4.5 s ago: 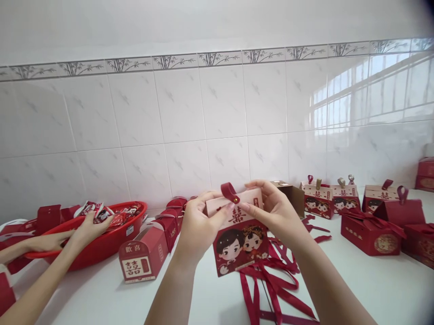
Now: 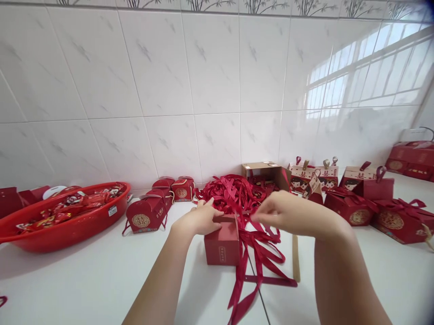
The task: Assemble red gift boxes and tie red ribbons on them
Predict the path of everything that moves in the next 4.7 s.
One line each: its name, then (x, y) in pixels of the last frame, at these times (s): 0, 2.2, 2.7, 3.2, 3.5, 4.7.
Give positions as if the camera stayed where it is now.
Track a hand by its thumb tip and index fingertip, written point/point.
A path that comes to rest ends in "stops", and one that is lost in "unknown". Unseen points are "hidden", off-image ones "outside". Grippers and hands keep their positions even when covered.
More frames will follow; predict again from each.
red gift box with rounded flaps: (222, 241) (225, 239) (225, 239) (224, 232) (219, 236) (217, 240)
red satin ribbon: hidden (246, 153) (305, 189) (341, 226) (271, 235) (265, 254)
left hand: (219, 225)/(224, 215) (114, 164)/(113, 159) (203, 207)/(199, 198) (234, 241)/(235, 214) (236, 242)/(235, 219) (222, 240)/(229, 227)

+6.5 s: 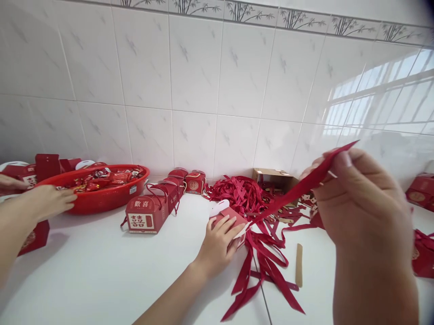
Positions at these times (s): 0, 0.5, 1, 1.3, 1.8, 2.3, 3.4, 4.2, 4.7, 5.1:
red gift box with rounded flaps: (229, 226) (231, 226) (233, 228) (233, 229) (236, 232) (236, 231) (235, 240) (235, 240) (223, 238) (221, 239)
red satin ribbon: (288, 197) (255, 221) (250, 226) (250, 226) (253, 227) (253, 227) (246, 192) (220, 209) (221, 211) (229, 211)
left hand: (238, 238)/(246, 226) (234, 240)/(247, 228) (236, 242)/(252, 232) (236, 242)/(252, 232) (239, 245)/(256, 237) (236, 246)/(256, 236) (251, 189)/(244, 197) (198, 168)/(192, 183) (209, 167)/(207, 174) (216, 166)/(207, 166)
right hand: (338, 157)/(332, 158) (234, 191)/(235, 195) (229, 208)/(226, 201) (231, 205)/(226, 200) (233, 208)/(227, 207) (237, 207)/(230, 207) (254, 183)/(249, 181) (274, 208)/(268, 217) (244, 178)/(245, 183) (257, 166)/(257, 166)

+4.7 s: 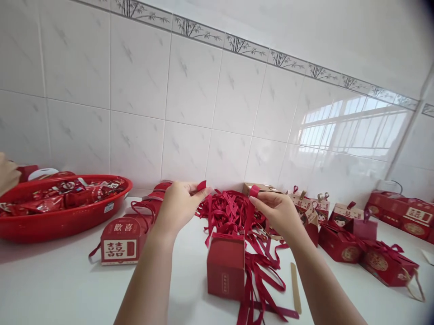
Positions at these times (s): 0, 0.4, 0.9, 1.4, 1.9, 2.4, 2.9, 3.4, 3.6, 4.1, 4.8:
red gift box with rounded flaps: (227, 266) (225, 269) (242, 273) (246, 270) (245, 272) (245, 272) (245, 272) (245, 272) (244, 275) (234, 277) (232, 275)
red satin ribbon: (227, 236) (236, 236) (249, 239) (254, 238) (252, 201) (250, 202) (238, 207) (244, 220) (239, 229) (233, 244) (232, 248)
left hand: (216, 187)/(212, 194) (222, 186)/(211, 184) (236, 182)/(233, 187) (237, 175)/(234, 182) (259, 190)/(239, 170) (248, 196)/(240, 180) (241, 191)/(233, 189) (239, 195)/(237, 183) (204, 209)/(206, 198) (180, 255)/(198, 250) (196, 245)/(203, 242)
right hand: (250, 198)/(249, 203) (265, 188)/(262, 187) (276, 182)/(270, 184) (268, 187)/(262, 192) (257, 196)/(250, 200) (263, 190)/(254, 200) (247, 207)/(241, 218) (259, 203)/(272, 220) (273, 222)/(287, 236) (284, 255)/(292, 269) (273, 238)/(267, 239)

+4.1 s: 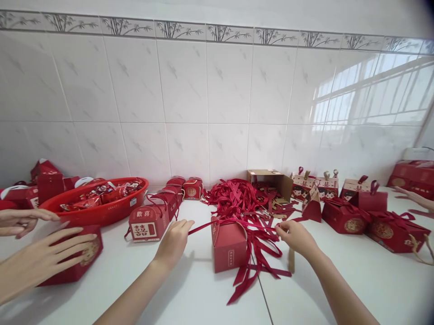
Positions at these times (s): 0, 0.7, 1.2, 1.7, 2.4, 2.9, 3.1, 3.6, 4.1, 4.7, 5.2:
red gift box with rounded flaps: (229, 245) (230, 244) (229, 247) (232, 253) stops
red satin ribbon: (229, 221) (230, 225) (228, 228) (229, 233) stops
left hand: (185, 230)/(199, 227) (198, 223)/(204, 221) (219, 230)/(222, 226) (222, 234)/(223, 225) (222, 234)/(222, 224) (224, 233)/(215, 221) (223, 233)/(214, 225) (224, 232)/(219, 229) stops
right hand: (276, 228)/(284, 239) (266, 214)/(262, 216) (233, 227)/(232, 215) (233, 245)/(233, 226) (237, 237)/(232, 220) (237, 234)/(231, 221) (236, 233)/(236, 216) (236, 233)/(234, 220) stops

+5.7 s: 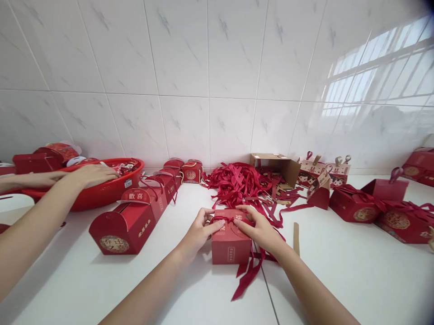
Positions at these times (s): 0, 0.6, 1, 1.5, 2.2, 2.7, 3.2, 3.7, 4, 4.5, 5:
red gift box with rounded flaps: (231, 238) (230, 238) (232, 238) (233, 239) (234, 252) (231, 252) stops
left hand: (226, 219)/(218, 215) (225, 220)/(218, 215) (221, 213)/(216, 215) (212, 215)/(206, 215) (224, 220)/(230, 226) (221, 228)/(235, 225) (221, 227)/(232, 232) (222, 226)/(227, 231) (218, 221)/(220, 228) (220, 226)/(220, 227) (222, 215)/(229, 220)
right hand: (236, 220)/(235, 209) (236, 221)/(235, 209) (243, 211)/(242, 209) (249, 214)/(261, 222) (237, 217)/(239, 227) (230, 228)/(231, 232) (232, 233)/(233, 234) (230, 232)/(228, 233) (232, 228)/(232, 231) (237, 226)/(238, 228) (236, 221)/(238, 228)

